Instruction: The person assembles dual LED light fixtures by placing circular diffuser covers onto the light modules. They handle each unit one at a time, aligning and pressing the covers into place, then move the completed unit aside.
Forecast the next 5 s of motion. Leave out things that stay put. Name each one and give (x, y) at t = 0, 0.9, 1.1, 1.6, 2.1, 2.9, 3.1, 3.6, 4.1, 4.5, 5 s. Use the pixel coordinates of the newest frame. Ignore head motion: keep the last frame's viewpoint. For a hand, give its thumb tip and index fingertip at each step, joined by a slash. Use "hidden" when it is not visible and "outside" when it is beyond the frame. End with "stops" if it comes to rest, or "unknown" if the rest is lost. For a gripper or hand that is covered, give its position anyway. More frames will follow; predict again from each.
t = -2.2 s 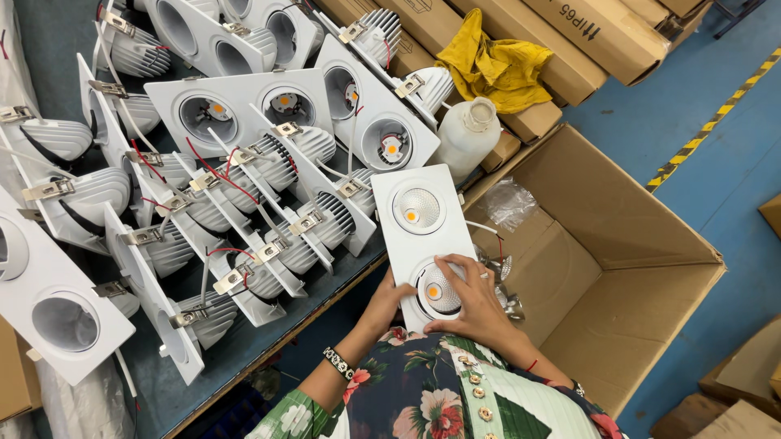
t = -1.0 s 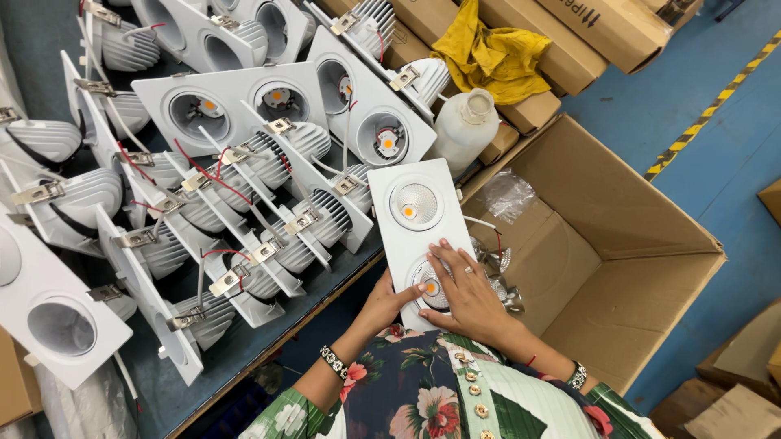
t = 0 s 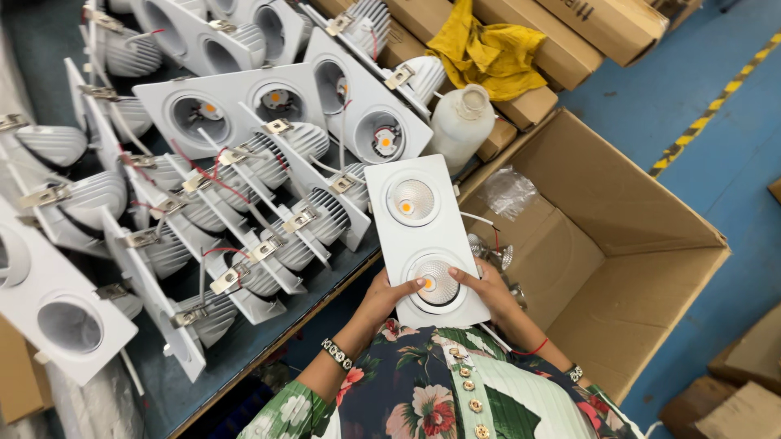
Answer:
white dual LED fixture with diffuser covers: (425, 241) (300, 310) (210, 389) (177, 399) (174, 384) (170, 389) (163, 390) (126, 415) (134, 408) (133, 409) (132, 401)
white dual LED fixture without covers: (154, 294) (154, 294) (154, 294) (154, 294) (126, 287) (148, 280) (122, 291) (20, 367) stops
left hand: (423, 282)/(417, 265) (311, 399)/(290, 350) outside/(223, 416) (196, 428)/(189, 407) (204, 411)/(201, 395) (199, 418)/(191, 404) (191, 423)/(183, 407) (181, 428)/(175, 409) (156, 433)/(177, 402) stops
right hand: (452, 271)/(448, 262) (360, 328)/(351, 302) (273, 379)/(264, 355) (204, 384)/(208, 366) (185, 333)/(200, 317) (218, 299)/(224, 290) (206, 322)/(219, 298) (158, 424)/(117, 383) outside/(104, 436) outside/(94, 436) outside/(95, 417)

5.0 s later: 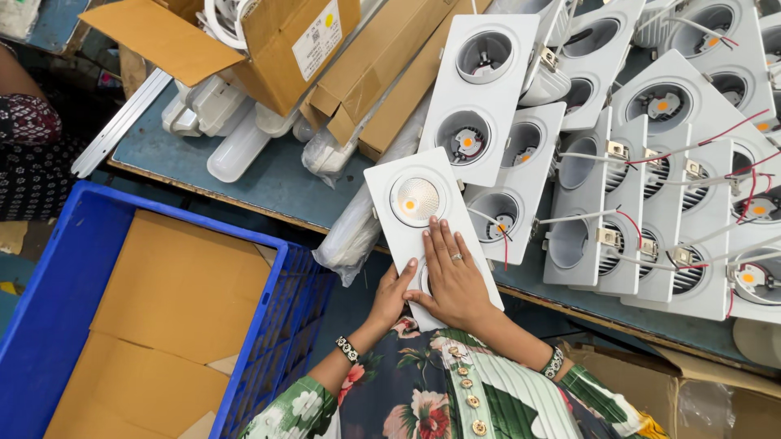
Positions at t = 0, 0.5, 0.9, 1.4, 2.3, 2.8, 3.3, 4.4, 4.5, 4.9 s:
left hand: (411, 262)/(420, 255) (407, 260)/(417, 251) (412, 269)/(420, 261) (411, 264)/(420, 260) (414, 262)/(424, 255) (419, 260)/(427, 252) (448, 277)/(424, 251) (441, 280)/(396, 239) (445, 270)/(398, 232) (448, 268)/(404, 235)
right hand: (403, 296)/(429, 230) (399, 297)/(422, 227) (403, 304)/(421, 237) (402, 292)/(439, 229) (408, 288)/(447, 227) (410, 287)/(448, 233) (498, 294)/(514, 273) (470, 287)/(498, 260) (466, 283)/(493, 260) (469, 278)/(486, 259)

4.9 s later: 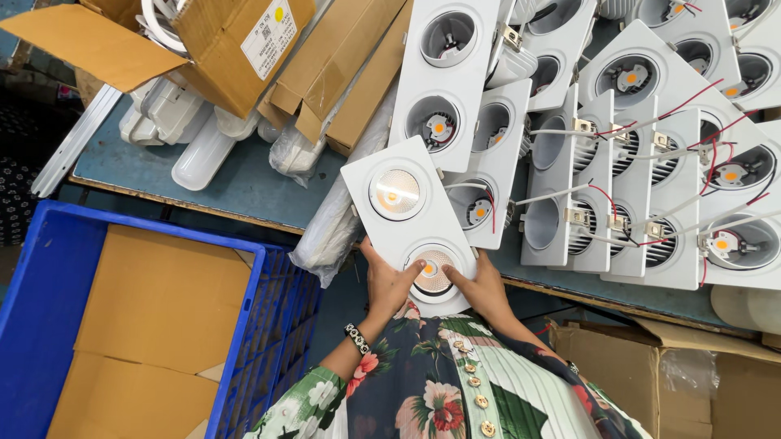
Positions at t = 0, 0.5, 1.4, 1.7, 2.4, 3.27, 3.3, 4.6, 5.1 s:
left hand: (422, 260)/(376, 230) (425, 270)/(375, 237) (416, 274)/(393, 246) (414, 275)/(393, 246) (413, 280)/(401, 254) (386, 258)/(402, 252) (387, 259)/(403, 252) (410, 267)/(400, 249) (423, 277)/(412, 248)
right hand: (445, 268)/(461, 247) (441, 266)/(467, 250) (474, 284)/(483, 268) (432, 304)/(432, 252) (427, 310)/(422, 251) (390, 276)/(432, 214) (392, 275)/(436, 214) (488, 262)/(494, 242) (467, 265)/(480, 249)

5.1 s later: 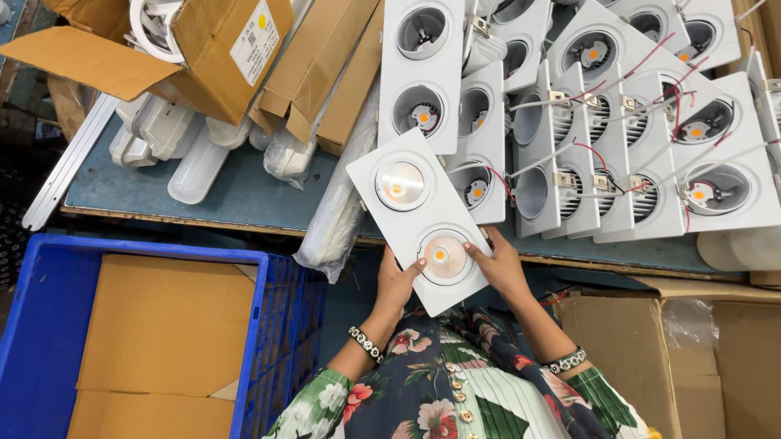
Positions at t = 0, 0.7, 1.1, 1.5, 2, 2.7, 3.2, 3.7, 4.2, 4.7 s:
white dual LED fixture with diffuser covers: (422, 221) (421, 228) (422, 240) (425, 242) (407, 212) (405, 209) (408, 216) (410, 226) (417, 240) (440, 239)
left hand: (425, 261)/(411, 236) (417, 266)/(408, 245) (406, 263)/(402, 254) (403, 259)/(399, 254) (393, 226)/(391, 218) (393, 218)/(400, 224) (391, 225)/(395, 226) (387, 249)/(382, 228) (373, 308)/(379, 248) (385, 301)/(395, 252)
right hand: (466, 245)/(476, 229) (474, 244)/(469, 238) (463, 257)/(458, 259) (461, 261)/(456, 261) (461, 227)/(453, 225) (457, 217)/(456, 221) (469, 223)/(460, 231) (434, 240)/(425, 240) (451, 262)/(442, 243) (465, 269)/(453, 247)

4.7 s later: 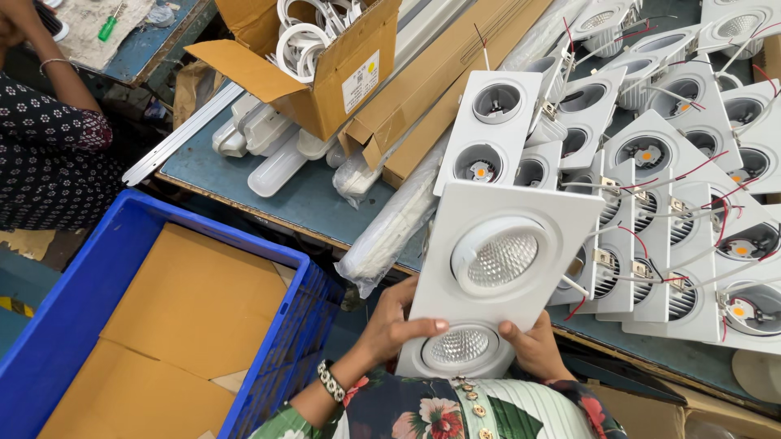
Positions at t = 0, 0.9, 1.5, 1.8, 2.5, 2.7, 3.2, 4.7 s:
white dual LED fixture with diffuser covers: (488, 289) (446, 243) (339, 197) (347, 204) (340, 193) stops
left hand: (436, 326)/(448, 289) (412, 297)/(407, 279) (279, 206)/(286, 210) (288, 213)/(296, 217) (288, 181)/(292, 179) (277, 188)/(283, 182) (274, 203)/(295, 208) (279, 208)/(290, 211)
right hand: (502, 324)/(493, 303) (463, 254)/(451, 252) (343, 220)/(333, 222) (348, 226)/(336, 233) (329, 209)/(327, 206) (266, 219)/(264, 164) (249, 212)/(247, 151) (331, 170)/(328, 148)

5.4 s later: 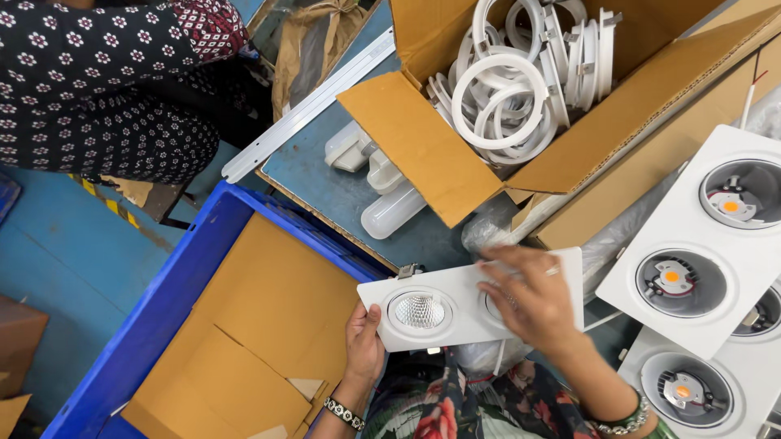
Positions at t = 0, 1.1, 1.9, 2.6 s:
white dual LED fixture with diffuser covers: (470, 301) (282, 356) (306, 322) (214, 320)
left hand: (374, 306)/(386, 290) (198, 301)/(201, 302) (172, 420)/(104, 411) (210, 326)/(227, 312)
right hand: (482, 285)/(482, 265) (321, 341)/(331, 335) (330, 314)/(327, 304) (406, 359)/(403, 343)

